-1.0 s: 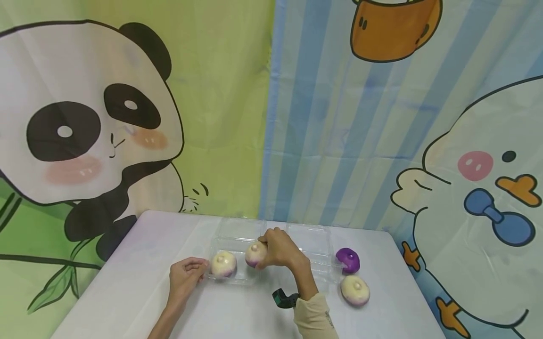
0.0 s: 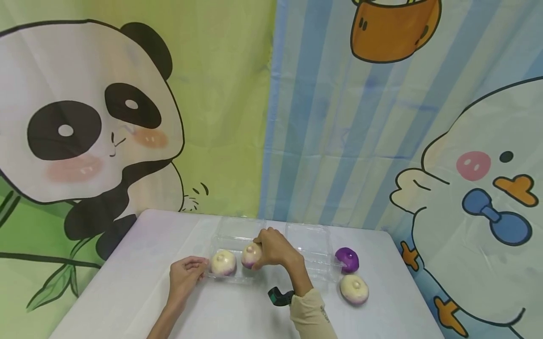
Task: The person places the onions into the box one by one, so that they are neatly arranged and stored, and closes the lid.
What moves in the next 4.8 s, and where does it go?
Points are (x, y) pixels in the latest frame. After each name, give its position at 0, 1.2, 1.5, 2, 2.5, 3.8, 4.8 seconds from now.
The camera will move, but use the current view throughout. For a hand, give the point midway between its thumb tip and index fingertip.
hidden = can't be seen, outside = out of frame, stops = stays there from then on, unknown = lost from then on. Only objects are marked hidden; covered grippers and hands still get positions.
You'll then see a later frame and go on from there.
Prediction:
white and purple onion: (252, 256) (248, 260) (246, 262) stops

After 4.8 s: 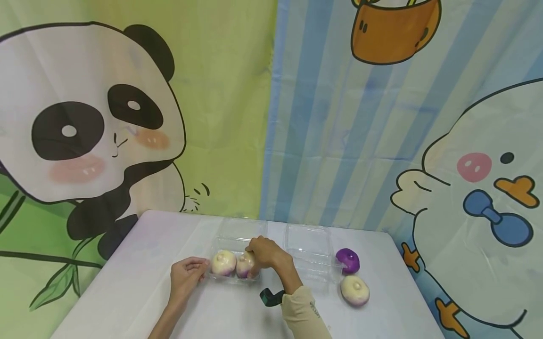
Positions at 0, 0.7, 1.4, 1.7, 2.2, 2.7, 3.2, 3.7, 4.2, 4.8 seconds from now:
right hand: (244, 268) (246, 262) (251, 231) (253, 232) (262, 232) (263, 237) (260, 244) (264, 239) stops

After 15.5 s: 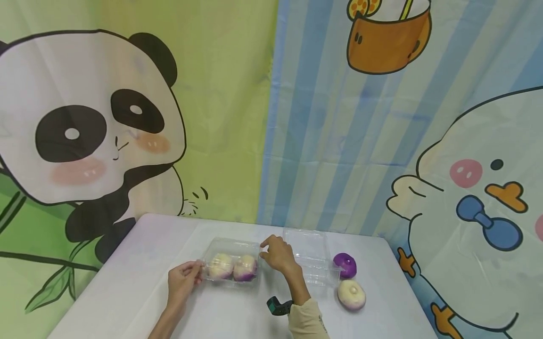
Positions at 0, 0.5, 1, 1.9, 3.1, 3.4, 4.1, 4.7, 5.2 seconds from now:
left hand: (198, 266) (198, 263) (199, 266) (201, 268) (200, 268) (200, 269) (200, 268) (202, 276) (202, 279)
right hand: (258, 251) (258, 251) (258, 251) (259, 251) (257, 277) (253, 282) (252, 285) stops

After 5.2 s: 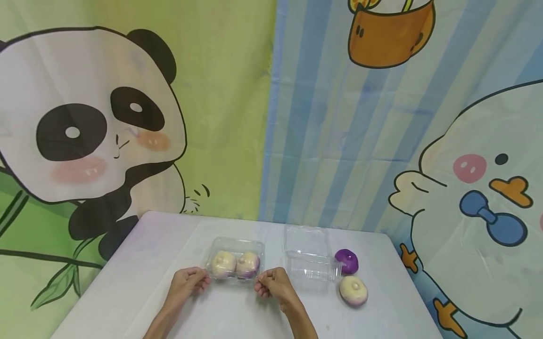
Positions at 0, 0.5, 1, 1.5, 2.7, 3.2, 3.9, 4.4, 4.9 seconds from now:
left hand: (204, 276) (205, 276) (205, 274) (206, 271) (201, 260) (254, 260) (290, 261) (293, 260) (295, 265)
right hand: (254, 283) (254, 283) (255, 280) (255, 277) (271, 275) (310, 258) (347, 259) (360, 268) (360, 276)

